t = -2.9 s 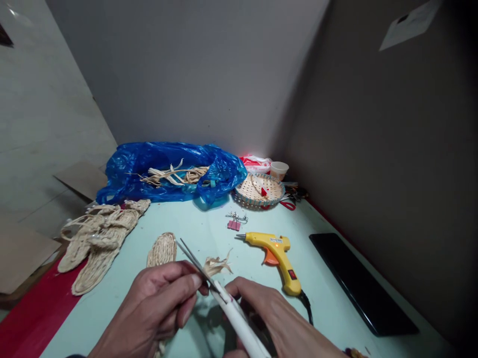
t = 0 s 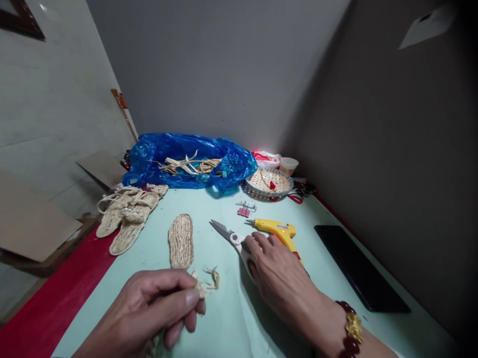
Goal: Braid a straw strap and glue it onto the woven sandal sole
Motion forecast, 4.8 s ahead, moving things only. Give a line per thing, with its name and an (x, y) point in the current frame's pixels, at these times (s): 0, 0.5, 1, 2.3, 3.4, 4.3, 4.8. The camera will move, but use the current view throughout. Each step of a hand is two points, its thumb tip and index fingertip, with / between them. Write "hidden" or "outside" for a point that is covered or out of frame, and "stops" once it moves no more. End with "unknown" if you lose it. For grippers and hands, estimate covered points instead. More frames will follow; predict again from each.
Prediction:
braided straw strap: (155, 341) (168, 303) (177, 278) (178, 223) (193, 243) (193, 237) (192, 238)
woven straw sandal sole: (181, 242) (181, 242) (181, 242) (181, 251) (189, 265) (198, 258) (200, 257)
bunch of straw trimmings: (208, 279) (208, 279) (208, 279) (208, 279) (208, 279) (194, 291) hidden

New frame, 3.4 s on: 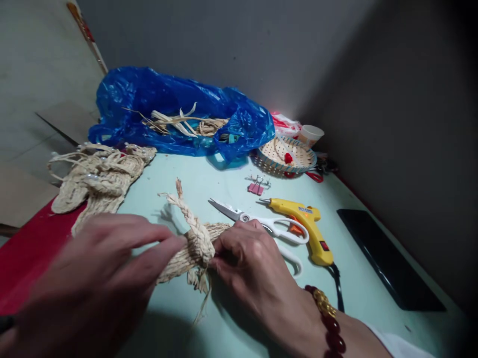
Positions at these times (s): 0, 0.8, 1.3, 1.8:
woven straw sandal sole: (188, 254) (199, 244) (202, 244) (204, 244)
left hand: (169, 248)/(189, 241) (202, 248)/(193, 258) (205, 252)/(195, 262) (205, 255)/(199, 269)
right hand: (218, 259)/(222, 269) (206, 305)/(190, 295) unknown

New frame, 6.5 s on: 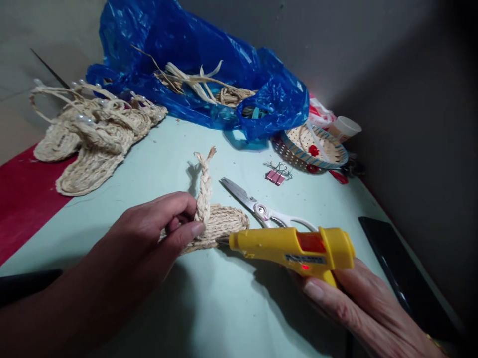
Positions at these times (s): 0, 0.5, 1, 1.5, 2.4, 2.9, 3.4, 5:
yellow hot glue gun: hidden (295, 256) (296, 258) (297, 259) (306, 256) (329, 247) (311, 257) (309, 254)

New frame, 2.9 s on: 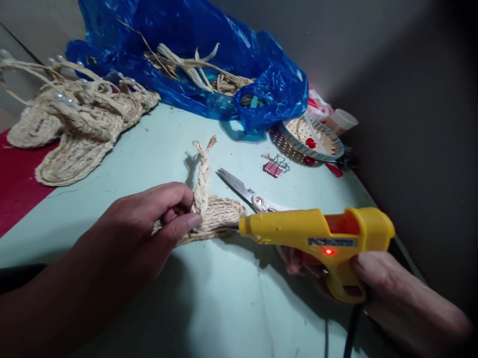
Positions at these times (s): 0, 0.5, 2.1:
yellow hot glue gun: (326, 237) (307, 247) (306, 244)
right hand: (343, 251)/(298, 253) (331, 267)/(293, 244) (325, 264)/(299, 255)

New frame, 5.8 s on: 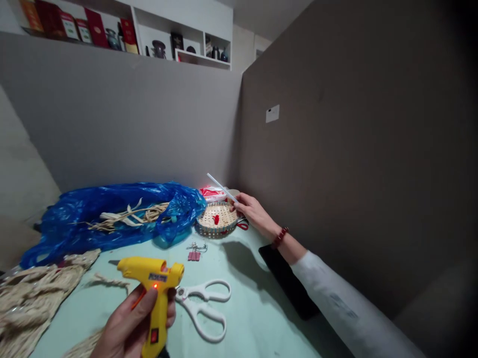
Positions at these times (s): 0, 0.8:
yellow hot glue gun: (155, 280) (126, 285)
translucent glue stick: (224, 190) (197, 283)
left hand: (164, 287)/(164, 277) (128, 291)/(136, 289)
right hand: (228, 204)/(229, 203) (225, 279)/(203, 263)

